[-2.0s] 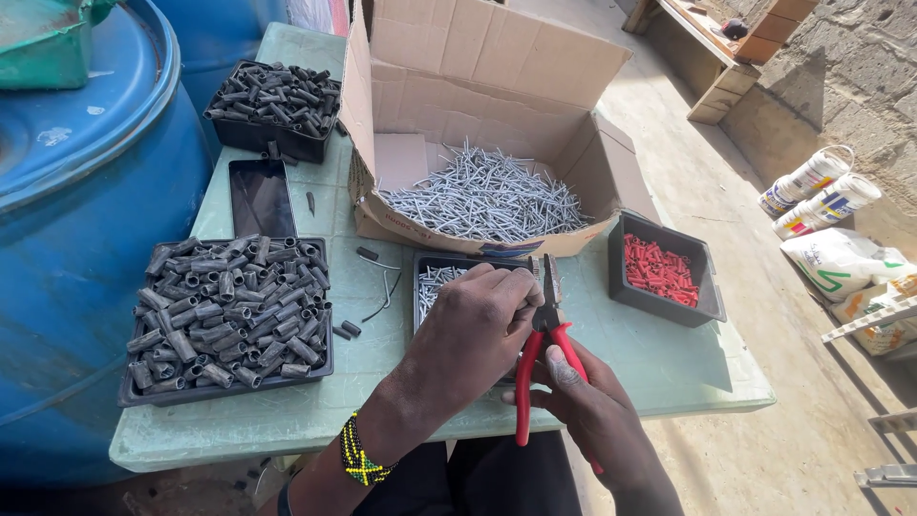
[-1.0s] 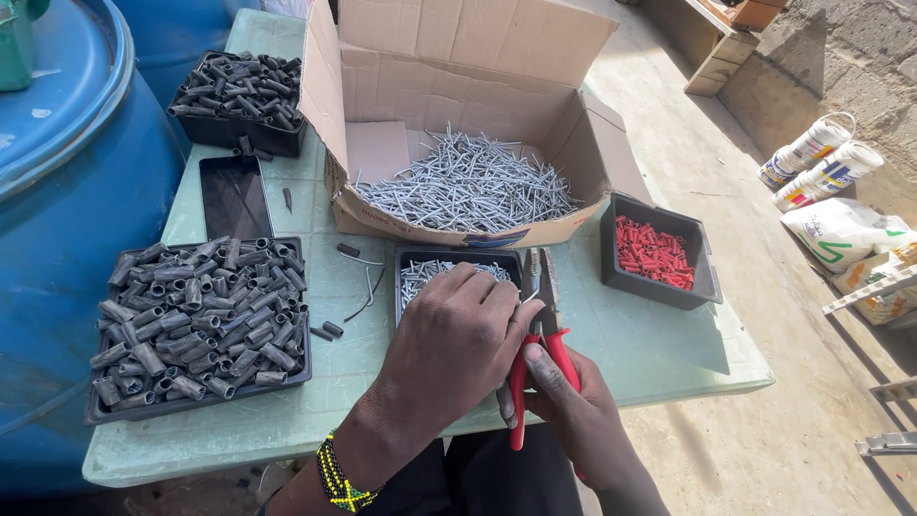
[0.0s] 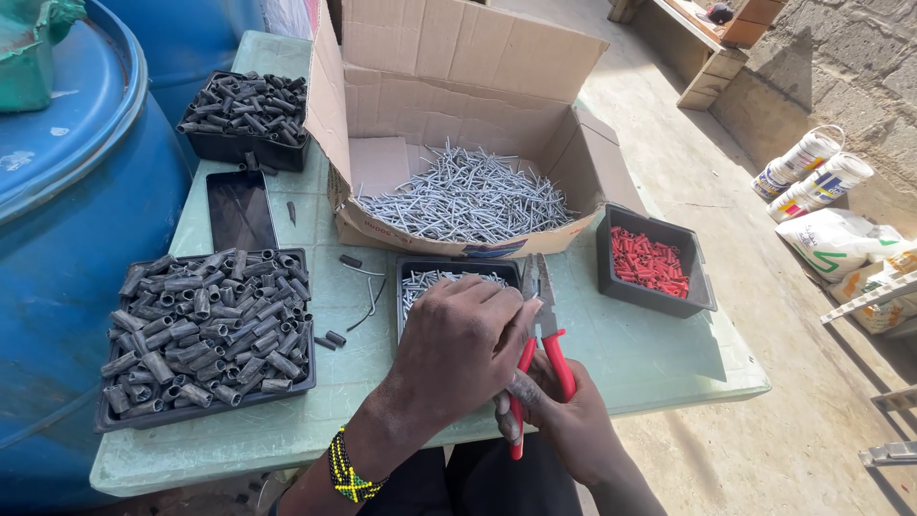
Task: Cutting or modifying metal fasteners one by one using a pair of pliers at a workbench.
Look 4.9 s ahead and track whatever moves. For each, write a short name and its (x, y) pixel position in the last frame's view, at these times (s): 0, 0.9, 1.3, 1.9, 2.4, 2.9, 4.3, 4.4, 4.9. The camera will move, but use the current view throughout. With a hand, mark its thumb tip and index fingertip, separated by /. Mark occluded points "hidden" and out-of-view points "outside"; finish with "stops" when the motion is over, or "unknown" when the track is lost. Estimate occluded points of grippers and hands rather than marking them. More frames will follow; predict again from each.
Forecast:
red-handled pliers: (542, 324) (530, 312) (528, 312) (522, 323) (520, 326) (525, 326) (517, 318) (515, 316) (525, 321)
left hand: (532, 301)/(504, 331) (510, 286)/(486, 317) (505, 280)/(482, 314) (523, 292)/(486, 315) (497, 357)/(483, 318) (476, 316)/(487, 295) (471, 310)/(477, 309) (472, 290)/(479, 299) (488, 306)/(501, 289)
right hand: (504, 371)/(499, 395) (502, 349)/(492, 372) (526, 342)/(483, 323) (521, 355)/(481, 349) (521, 359)/(483, 344) (523, 356)/(486, 341) (515, 339)/(490, 373) (524, 331)/(480, 373) (512, 338)/(510, 380)

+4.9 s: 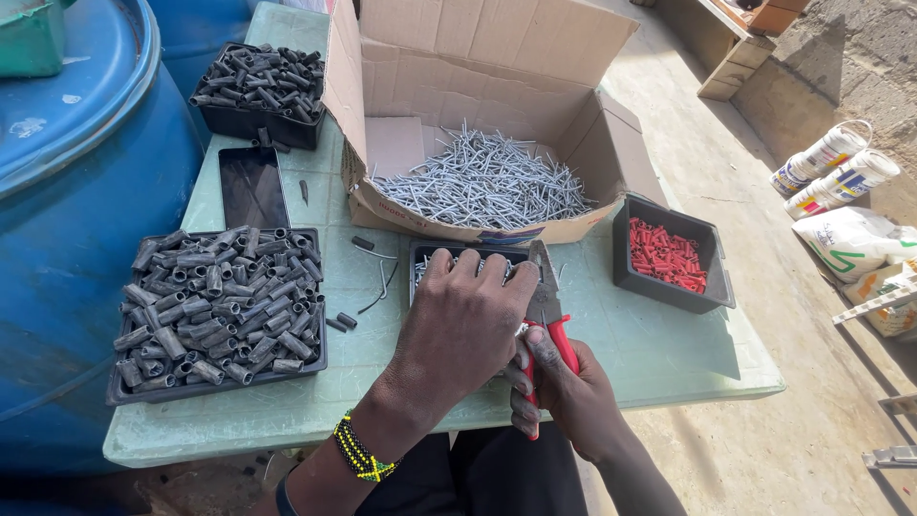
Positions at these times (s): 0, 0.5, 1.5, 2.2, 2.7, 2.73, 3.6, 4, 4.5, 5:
left hand: (505, 296)/(520, 278) (486, 290)/(503, 290) (478, 266)/(489, 265) (484, 270)/(488, 295) (499, 293)/(505, 292) (499, 290)/(504, 290) (533, 293)/(507, 293) (539, 298)/(517, 298) (525, 279)/(499, 307) (546, 285)/(522, 306)
right hand: (529, 329)/(524, 372) (525, 331)/(510, 371) (545, 338)/(493, 333) (544, 344)/(493, 339) (541, 342)/(492, 343) (540, 342)/(490, 344) (525, 343)/(495, 376) (513, 353)/(517, 380) (521, 335)/(506, 363) (526, 341)/(503, 349)

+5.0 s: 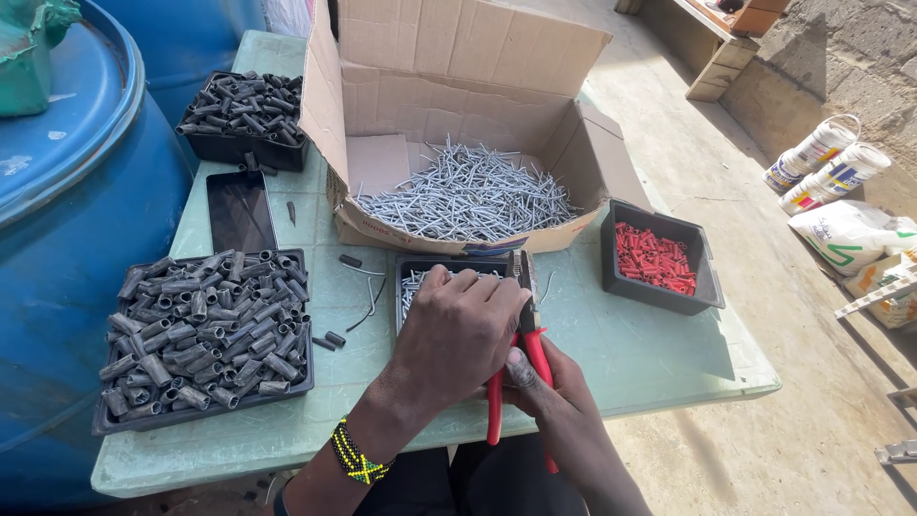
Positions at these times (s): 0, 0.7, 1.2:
left hand: (525, 294)/(504, 316) (512, 302)/(509, 308) (492, 265)/(480, 280)
right hand: (509, 350)/(488, 359) (518, 345)/(486, 370) (524, 369)/(473, 357)

